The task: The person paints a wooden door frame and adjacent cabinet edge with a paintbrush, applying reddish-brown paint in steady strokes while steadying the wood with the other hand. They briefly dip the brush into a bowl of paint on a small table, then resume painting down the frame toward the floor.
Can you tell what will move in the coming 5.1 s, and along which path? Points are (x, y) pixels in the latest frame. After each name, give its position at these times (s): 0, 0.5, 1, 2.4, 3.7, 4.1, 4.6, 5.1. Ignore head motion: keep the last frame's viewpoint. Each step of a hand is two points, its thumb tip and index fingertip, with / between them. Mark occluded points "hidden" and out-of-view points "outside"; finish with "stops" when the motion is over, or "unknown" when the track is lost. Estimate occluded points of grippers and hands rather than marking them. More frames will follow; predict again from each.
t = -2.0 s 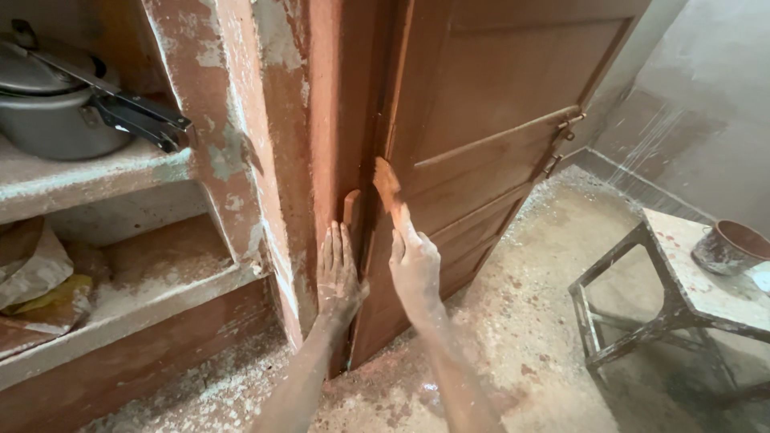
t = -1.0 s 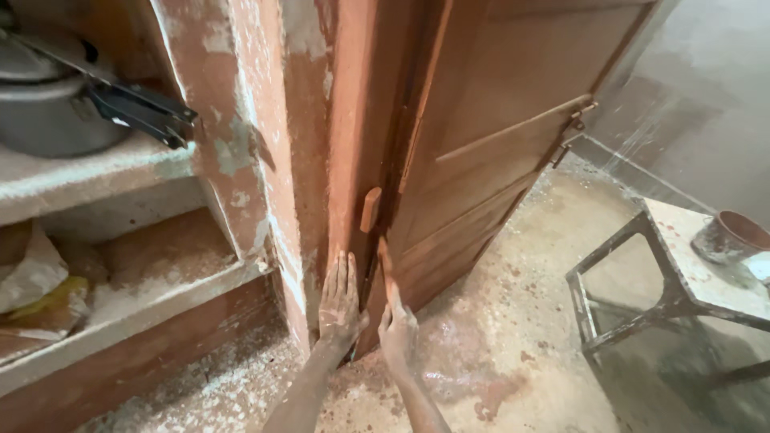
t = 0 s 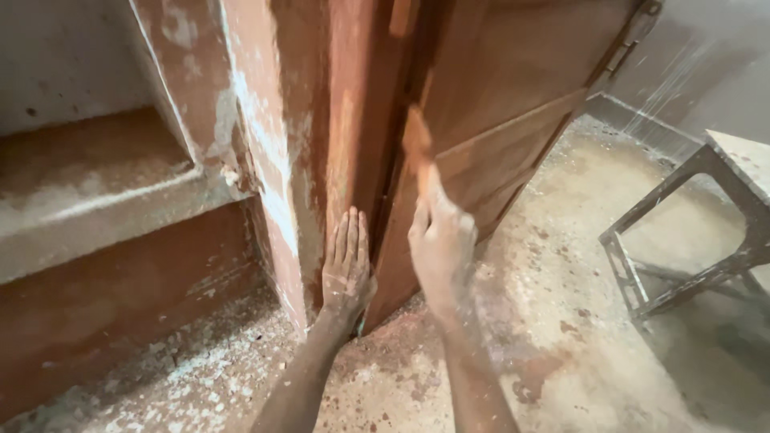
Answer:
paint-covered wooden paintbrush: (420, 150) (417, 185) (392, 234) (387, 241) (375, 304) (378, 291) (374, 300) (367, 321)
left hand: (363, 259)/(357, 214) (364, 246)/(357, 207) (365, 248)/(358, 205) (370, 301)/(359, 252) (366, 340)/(341, 303) (365, 340)/(342, 302) (361, 344)/(341, 303) (365, 346)/(339, 308)
right hand: (423, 205)/(429, 169) (435, 213)/(434, 199) (412, 253)/(406, 246) (396, 276)/(395, 253) (371, 337)/(381, 321) (374, 330)/(385, 314) (376, 329)/(383, 312) (366, 346)/(368, 333)

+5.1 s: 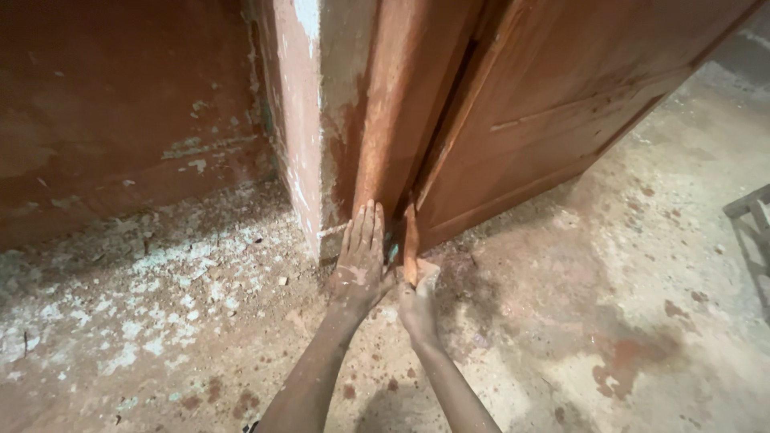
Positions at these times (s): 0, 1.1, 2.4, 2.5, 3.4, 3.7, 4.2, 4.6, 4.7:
paint-covered wooden paintbrush: (410, 239) (393, 266) (405, 246) (397, 254) (401, 264) (391, 280) (396, 267) (404, 252) (417, 232)
left hand: (403, 273)/(375, 208) (391, 281)/(371, 229) (373, 301)/(365, 257) (375, 289)/(364, 250) (375, 292)/(366, 253) (371, 288)/(367, 250) (363, 301)/(356, 254) (381, 284)/(357, 238) (380, 281)/(359, 233)
right hand: (404, 273)/(409, 258) (400, 275)/(399, 266) (395, 284)/(414, 267) (392, 288)/(407, 271) (387, 296)/(402, 280) (380, 295)/(393, 286) (398, 297)/(405, 282) (414, 288)/(415, 275) (424, 274)/(428, 255)

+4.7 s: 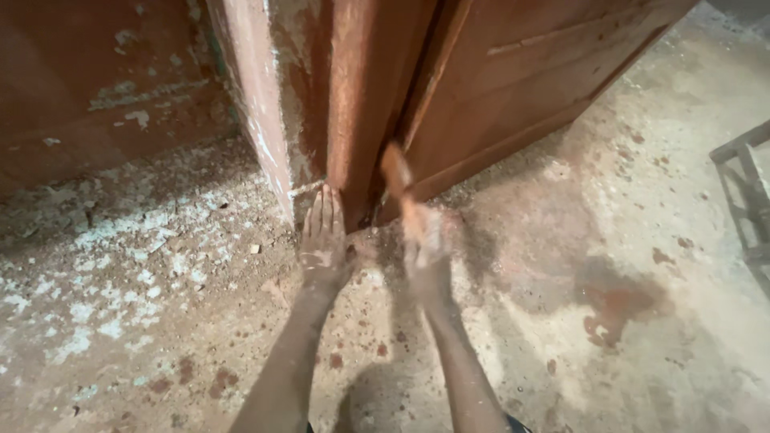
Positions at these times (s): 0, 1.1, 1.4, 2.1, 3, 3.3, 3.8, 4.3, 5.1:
paint-covered wooden paintbrush: (399, 184) (416, 165) (382, 229) (397, 184) (405, 145) (385, 231) (385, 200) (368, 249) (385, 212)
left hand: (362, 241)/(334, 189) (364, 230)/(351, 181) (367, 237)/(347, 187) (346, 239)/(341, 189) (331, 232)/(331, 188) (341, 249)/(329, 193) (336, 248)/(329, 196) (356, 254)/(339, 201) (330, 235)/(332, 194)
right hand: (409, 230)/(413, 209) (401, 223)/(415, 208) (387, 257)/(382, 243) (390, 227)/(394, 230) (392, 192)/(363, 198) (377, 239)/(353, 253) (387, 220)/(367, 231) (373, 248)/(354, 257) (381, 236)/(363, 254)

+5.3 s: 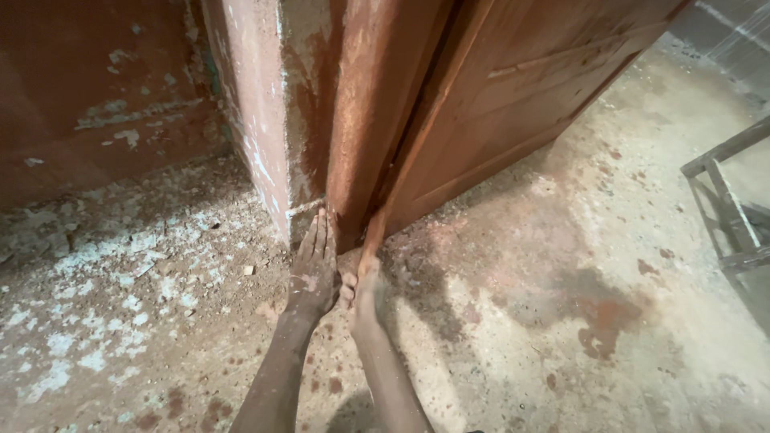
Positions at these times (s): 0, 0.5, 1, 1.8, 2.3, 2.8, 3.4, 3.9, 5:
paint-covered wooden paintbrush: (373, 239) (374, 238) (427, 156) (377, 197) (376, 252) (401, 181) (371, 232) (373, 219) (370, 252)
left hand: (332, 261)/(327, 218) (339, 264)/(328, 217) (340, 252)/(325, 203) (327, 255)/(321, 207) (361, 266)/(325, 210) (336, 266)/(321, 213) (346, 254)/(323, 211) (331, 256)/(316, 203) (319, 256)/(296, 206)
right hand: (377, 249)/(361, 264) (372, 257)/(362, 265) (410, 217)/(402, 213) (380, 240)/(397, 222) (378, 281)/(395, 266) (399, 237)/(411, 213) (382, 268)/(394, 246) (393, 268)/(384, 249) (381, 281)/(396, 265)

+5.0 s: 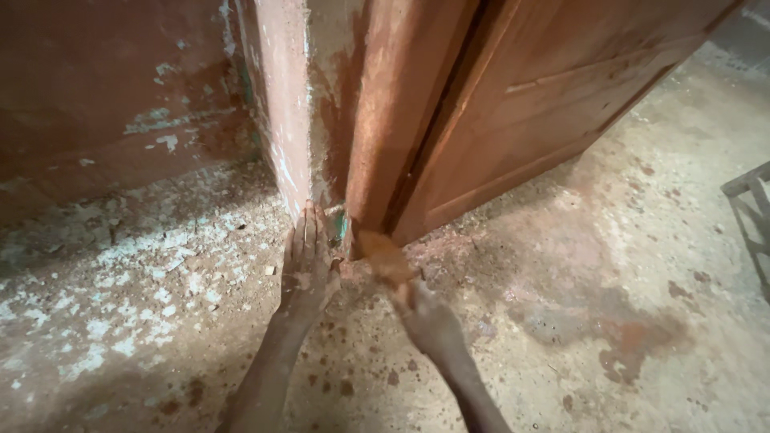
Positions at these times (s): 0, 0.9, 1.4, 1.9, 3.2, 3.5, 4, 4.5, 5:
paint-covered wooden paintbrush: (387, 260) (383, 265) (412, 205) (390, 229) (383, 246) (380, 235) (379, 250) (399, 215) (384, 233)
left hand: (337, 261)/(318, 212) (347, 268)/(336, 219) (349, 273)/(343, 217) (359, 270)/(345, 216) (362, 269)/(345, 217) (359, 270)/(344, 219) (363, 271)/(342, 216) (347, 264)/(343, 213) (357, 260)/(345, 217)
right hand: (397, 289)/(412, 274) (388, 287)/(402, 267) (409, 268)/(406, 248) (394, 272)/(406, 265) (385, 279)/(398, 270) (384, 273)/(402, 257) (381, 288)/(402, 266) (392, 259)/(403, 240) (385, 272)/(391, 270)

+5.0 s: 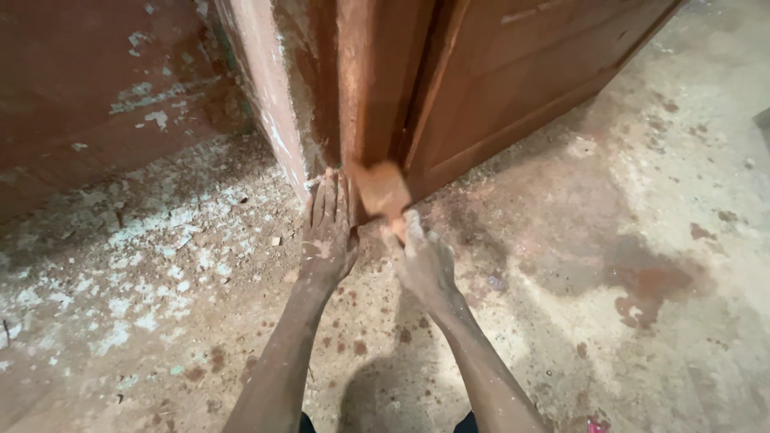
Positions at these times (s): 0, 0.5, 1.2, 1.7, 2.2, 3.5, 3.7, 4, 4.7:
paint-covered wooden paintbrush: (384, 194) (378, 226) (386, 210) (408, 144) (392, 163) (355, 209) (389, 225) (407, 152) (412, 152)
left hand: (358, 223)/(342, 179) (363, 231)/(337, 182) (370, 220)/(341, 177) (347, 215)/(334, 170) (344, 213)/(335, 170) (345, 210)/(310, 172) (337, 219)/(319, 177) (343, 218)/(329, 173) (344, 218)/(329, 173)
right hand: (388, 233)/(394, 230) (380, 249)/(383, 246) (386, 240)/(393, 237) (402, 202)/(407, 188) (395, 216)/(408, 202) (379, 244)/(390, 234) (390, 252)/(394, 245) (400, 207)/(411, 193) (405, 208)/(416, 189)

